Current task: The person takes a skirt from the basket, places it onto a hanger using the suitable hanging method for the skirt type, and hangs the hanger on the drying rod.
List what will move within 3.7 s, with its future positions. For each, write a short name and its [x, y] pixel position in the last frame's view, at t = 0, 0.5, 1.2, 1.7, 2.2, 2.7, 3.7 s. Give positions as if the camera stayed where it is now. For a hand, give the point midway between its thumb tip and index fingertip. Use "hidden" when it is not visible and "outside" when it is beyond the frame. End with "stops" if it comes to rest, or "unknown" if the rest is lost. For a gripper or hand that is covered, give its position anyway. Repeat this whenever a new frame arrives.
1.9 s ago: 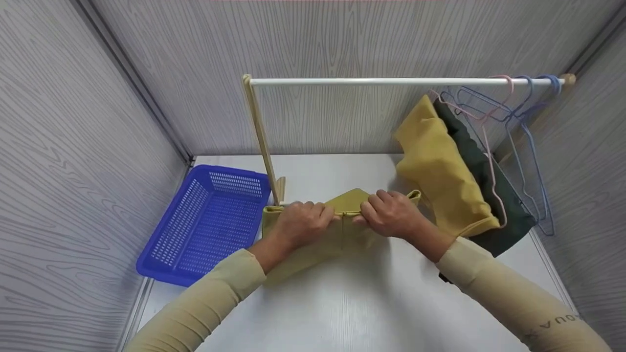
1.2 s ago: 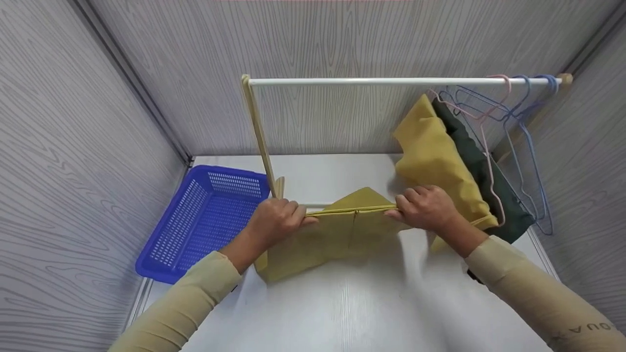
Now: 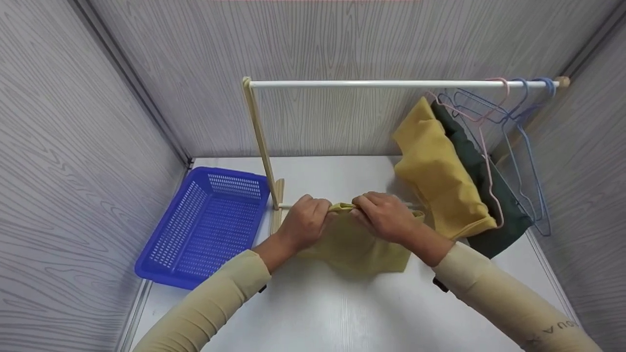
mustard yellow skirt: [350, 240] [351, 249] [351, 249] [351, 249] [356, 238] [359, 230] [357, 207]
left hand: [328, 206] [334, 212] [319, 221] [320, 219] [310, 219] [300, 222] [244, 203]
right hand: [348, 204] [342, 206] [356, 203] [353, 204] [369, 183] [387, 175] [429, 150]

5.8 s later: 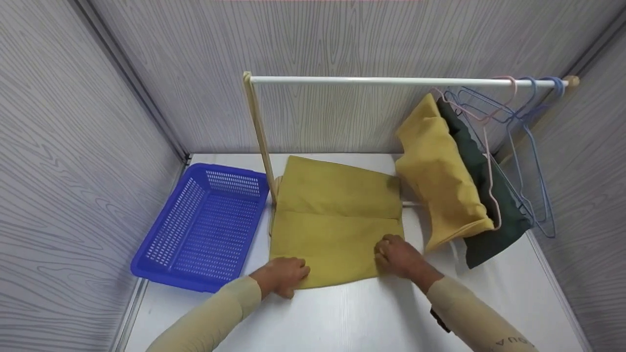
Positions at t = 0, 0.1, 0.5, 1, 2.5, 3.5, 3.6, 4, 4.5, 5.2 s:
blue wire hanger: [519, 144] [519, 144] [519, 144] [519, 144] [525, 147] [464, 253] [454, 257] [412, 269] [367, 271] [402, 215]
right hand: [376, 246] [372, 252] [380, 231] [503, 151] [537, 164] [456, 247] [445, 254] [408, 273] [376, 269] [399, 209]

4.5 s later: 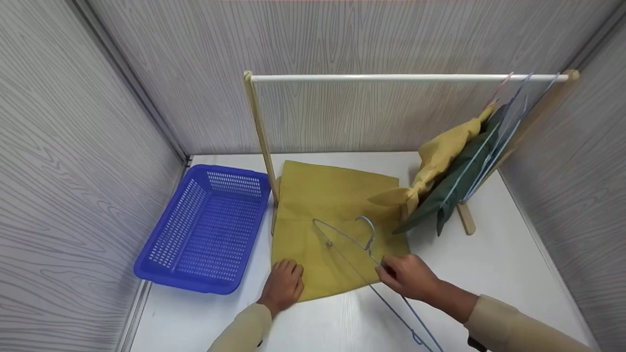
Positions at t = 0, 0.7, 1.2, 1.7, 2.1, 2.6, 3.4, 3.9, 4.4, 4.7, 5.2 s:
mustard yellow skirt: [336, 229] [336, 229] [336, 229] [337, 229] [337, 229] [324, 219] [334, 225] stops
blue wire hanger: [370, 269] [404, 213] [431, 202] [440, 208] [433, 217] [420, 216] [401, 222] [395, 226] [385, 233] [383, 235] [383, 238]
left hand: [296, 270] [335, 266] [378, 268] [371, 263] [377, 253] [358, 217] [375, 240] [391, 268] [367, 230] [371, 214] [374, 216]
right hand: [379, 267] [401, 207] [434, 189] [440, 196] [434, 208] [422, 205] [403, 211] [393, 216] [381, 228] [376, 234] [385, 230]

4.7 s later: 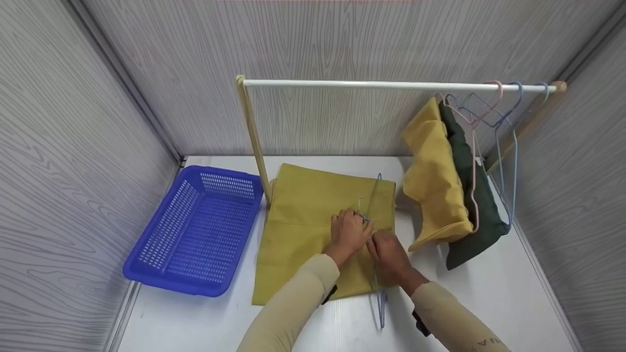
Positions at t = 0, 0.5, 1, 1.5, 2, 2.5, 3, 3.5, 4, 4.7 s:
blue wire hanger: [374, 240] [373, 243] [376, 244] [370, 244] [360, 239] [346, 235] [332, 233] [325, 234] [329, 232] hidden
left hand: [362, 219] [366, 220] [370, 219] [367, 219] [357, 211] [343, 207] [329, 205] [323, 205] [328, 206] unknown
right hand: [367, 238] [376, 235] [383, 238] [381, 243] [381, 242] [382, 243] [382, 244] [382, 243] [373, 243] unknown

